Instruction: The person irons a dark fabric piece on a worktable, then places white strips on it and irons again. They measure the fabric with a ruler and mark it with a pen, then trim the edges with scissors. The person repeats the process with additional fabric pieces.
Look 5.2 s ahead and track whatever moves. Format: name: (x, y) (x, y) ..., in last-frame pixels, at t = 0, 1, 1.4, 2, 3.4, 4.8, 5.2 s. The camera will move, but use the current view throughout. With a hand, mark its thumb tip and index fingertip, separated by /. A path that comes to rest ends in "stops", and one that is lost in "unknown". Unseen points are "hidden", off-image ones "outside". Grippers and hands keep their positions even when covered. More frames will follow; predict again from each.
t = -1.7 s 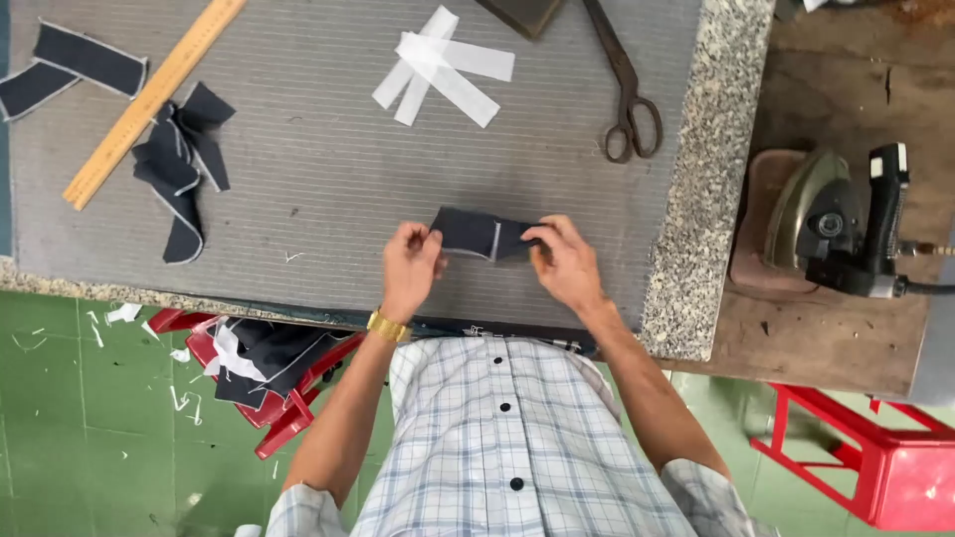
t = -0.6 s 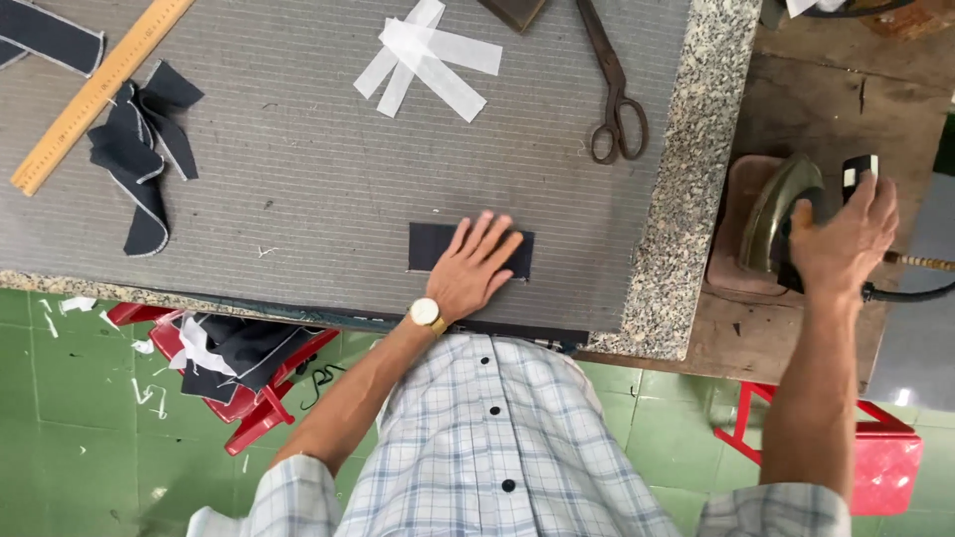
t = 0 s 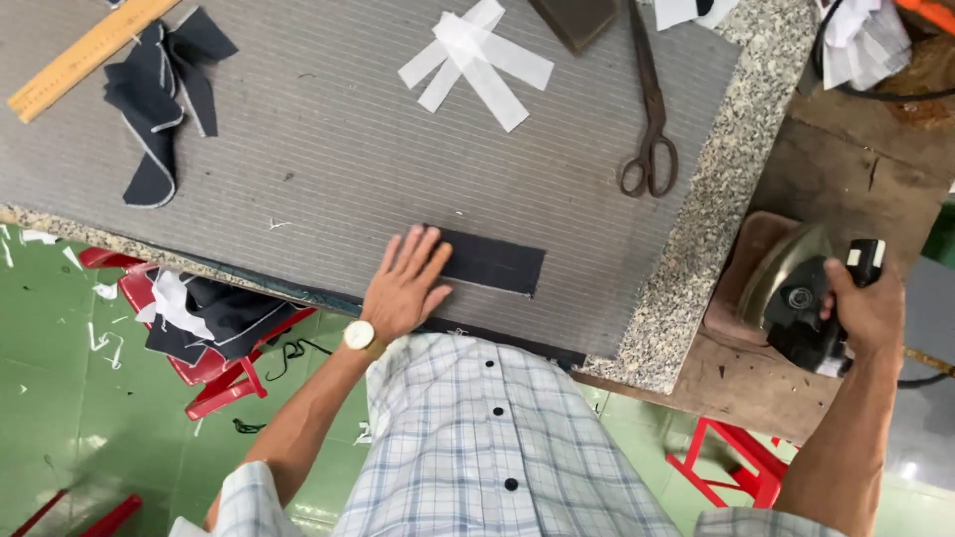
steam iron: (806, 298) (420, 243) (481, 271) (502, 289) (529, 294) (443, 264) (494, 283)
wavy dark fabric strip: (152, 169) (152, 169) (152, 169) (152, 169) (284, 134) (84, 159) (84, 159)
left hand: (451, 288)/(449, 244) (316, 225)/(343, 216) (320, 211)/(332, 208) (192, 171)/(199, 162) (265, 126)/(269, 109) outside/(90, 400) (144, 62)/(160, 65)
right hand: (833, 260)/(847, 259) (360, 255)/(387, 235) (441, 258)/(475, 245) (489, 270)/(518, 271) (509, 281)/(535, 278) (427, 261)/(463, 255) (477, 262)/(523, 256)

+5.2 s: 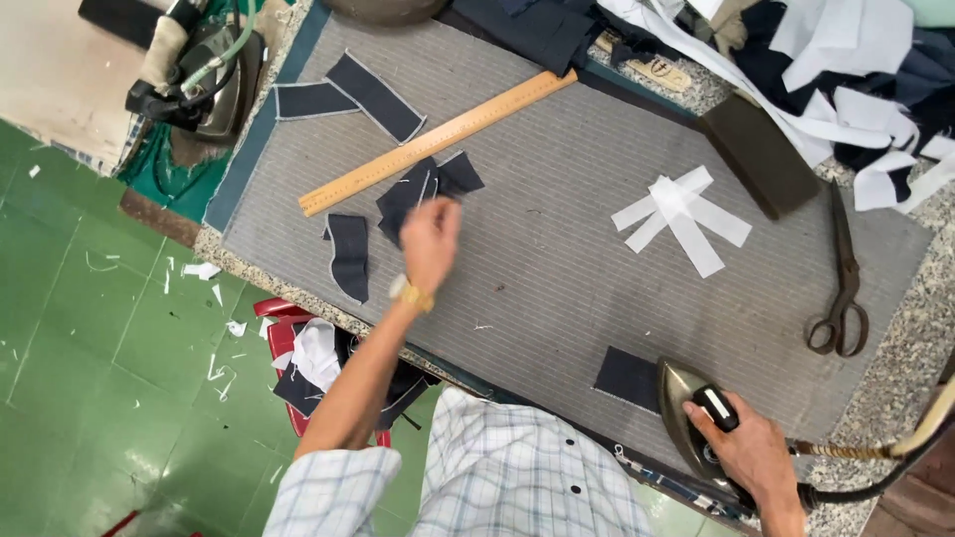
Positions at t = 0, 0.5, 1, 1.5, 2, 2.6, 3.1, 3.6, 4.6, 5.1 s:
steam iron: (712, 430) (712, 421) (733, 427) (754, 442) (775, 453) (781, 461) (771, 438) (737, 359) (663, 346) (718, 395)
dark rectangular fabric piece: (409, 194) (407, 177) (645, 269) (779, 341) (646, 323) (700, 348) (676, 338) (670, 338) (684, 342) (684, 342)
left hand: (453, 207)/(457, 207) (406, 162)/(396, 188) (660, 249)/(641, 248) (775, 332)/(772, 327) (716, 345)/(683, 349) (662, 384)/(679, 347) (638, 383)/(647, 332) (625, 372)/(633, 322) (534, 275)/(532, 264) (629, 244)/(632, 233)
right hand: (690, 404)/(719, 399) (691, 404)/(707, 407) (682, 421)/(691, 404) (703, 431)/(706, 418) (730, 442)/(735, 428) (739, 443)/(743, 432) (749, 417)/(763, 411) (705, 333)/(718, 339) (598, 322)/(610, 325) (688, 361)/(697, 371)

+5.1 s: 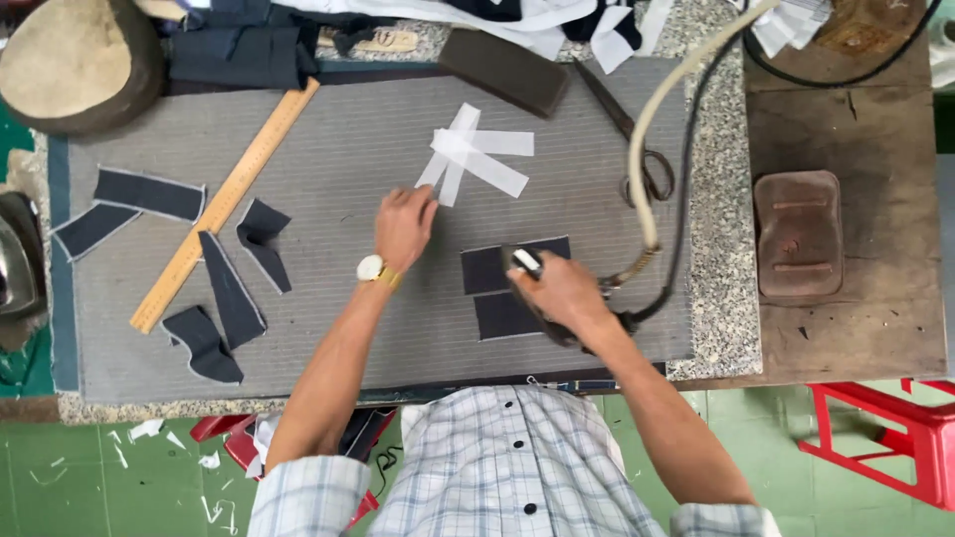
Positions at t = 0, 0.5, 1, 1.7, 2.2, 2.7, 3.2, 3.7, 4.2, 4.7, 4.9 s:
steam iron: (552, 295) (662, 292) (661, 290) (662, 297) (661, 295) (662, 297) (661, 297) (660, 296) (661, 297) (615, 300) (598, 297)
white interfacing strip: (489, 142) (495, 140) (502, 166) (536, 298) (535, 301) (537, 300) (535, 299) (535, 298) (535, 299) (527, 303) (519, 302)
left hand: (432, 204)/(431, 193) (477, 148)/(480, 125) (482, 179)/(486, 175) (537, 328)/(534, 307) (556, 345)/(535, 309) (551, 346)/(533, 308) stops
right hand: (509, 281)/(532, 284) (631, 270)/(653, 282) (633, 268)/(656, 282) (626, 274)/(653, 281) (626, 287)/(649, 284) (627, 283)/(647, 281) (627, 286)/(646, 281) (628, 285)/(648, 280) (627, 289)/(647, 281) (577, 318)/(590, 299) (561, 316)/(570, 296)

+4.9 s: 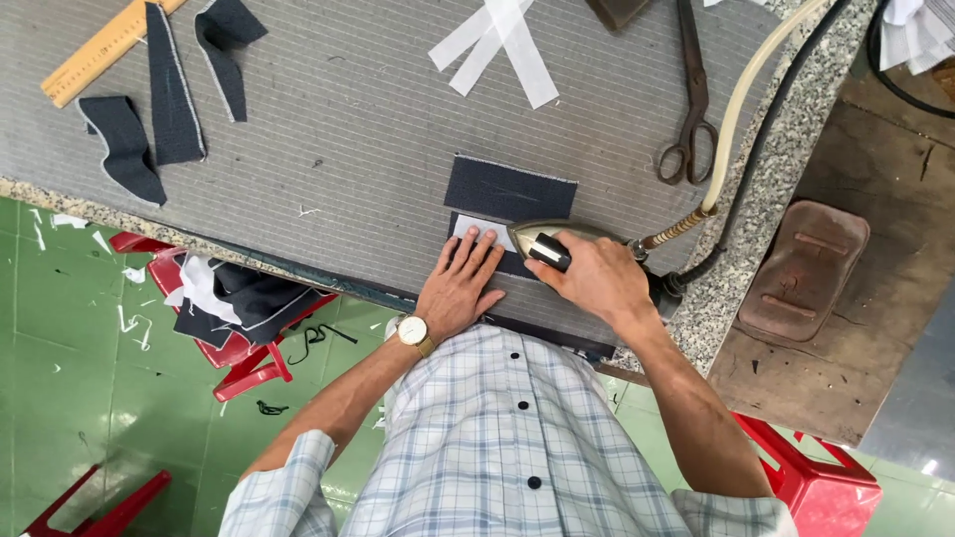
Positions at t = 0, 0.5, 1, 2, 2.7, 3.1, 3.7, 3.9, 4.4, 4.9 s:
steam iron: (585, 261) (525, 243) (485, 242) (513, 252) (543, 253) (587, 271) (593, 265) (594, 264) (460, 239) (527, 250)
white interfacing strip: (498, 234) hidden hidden hidden (534, 191) stops
dark rectangular pressing block: (618, 12) (618, 12) (618, 12) (618, 12) outside outside outside (509, 38) (318, 111) (322, 108)
left hand: (506, 292)/(503, 246) (417, 244)/(399, 211) (328, 182)/(319, 178) (312, 180)/(309, 182) outside outside (567, 8)/outside (504, 110)/(500, 18) (324, 130)/(302, 96) (322, 131)/(300, 96)
right hand: (538, 267)/(555, 249) (464, 250)/(484, 232) (415, 266)/(440, 255) (431, 262)/(471, 249) (472, 267)/(496, 270) (519, 279)/(551, 260) (522, 273)/(552, 265) (538, 266)/(556, 271) (372, 260)/(406, 246) (453, 267)/(487, 262)

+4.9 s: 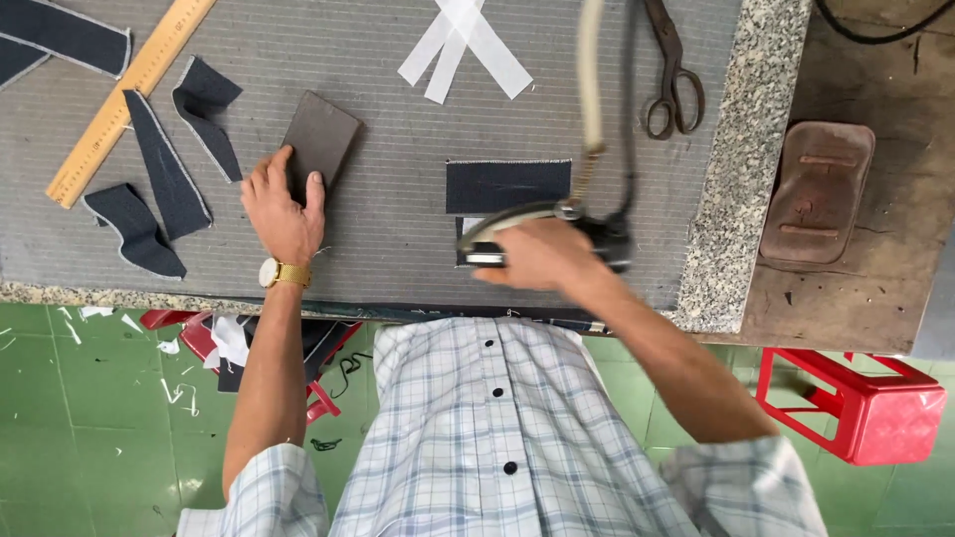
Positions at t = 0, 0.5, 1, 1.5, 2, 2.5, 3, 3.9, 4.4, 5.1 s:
steam iron: (540, 243) (597, 238) (468, 229) (588, 238) (674, 248) stops
white interfacing strip: (488, 46) (488, 46) (488, 46) (488, 46) (488, 46) (488, 46) (486, 42) (504, 69) (518, 201) (512, 197)
dark rectangular pressing block: (313, 154) (303, 153) (312, 153) (337, 170) (532, 234) (357, 141) (285, 136) stops
left hand: (317, 175)/(290, 147) (315, 175)/(285, 150) (318, 174)/(289, 146) (355, 205)/(325, 158) (524, 261)/(551, 228) (372, 178)/(354, 140) (501, 65)/(522, 48) (498, 64)/(499, 53) (521, 215)/(526, 197) (542, 245)/(527, 200)
right hand: (473, 276)/(504, 263) (550, 255)/(576, 241) (396, 256)/(424, 241) (518, 253)/(540, 242) (640, 221)/(676, 246) (644, 221)/(672, 251) (645, 222)/(668, 242) (643, 220)/(671, 242) (641, 217)/(670, 238) (642, 214)/(666, 230)

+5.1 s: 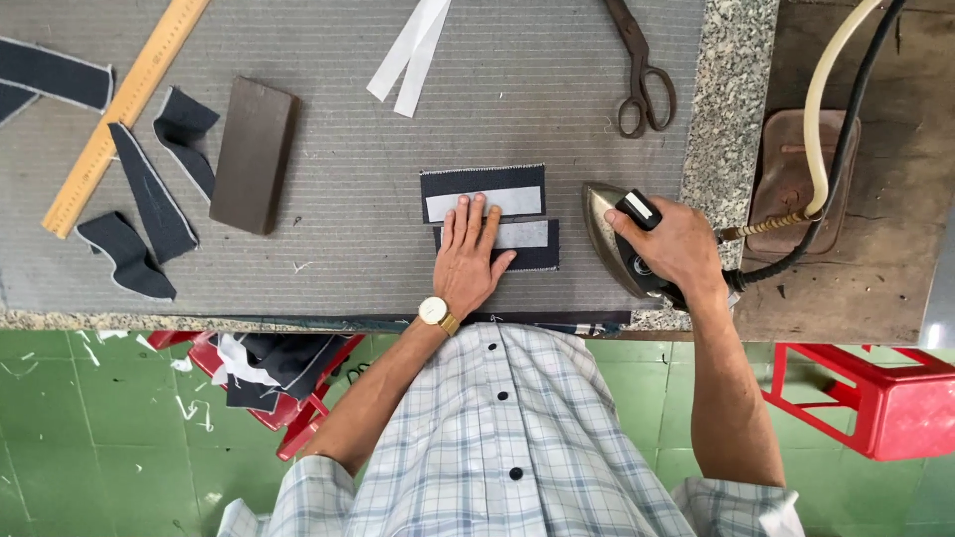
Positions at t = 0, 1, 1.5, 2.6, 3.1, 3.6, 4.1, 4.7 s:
white interfacing strip: (483, 204) (488, 207) (487, 206) (354, 205) (372, 213) (439, 208) (449, 207) (485, 207)
left hand: (515, 251)/(497, 206) (426, 238)/(386, 207) (506, 254)/(492, 214) (384, 241)/(382, 218) (420, 228)/(398, 207) (487, 245)/(479, 211) (506, 253)/(489, 215) (485, 249)/(463, 209)

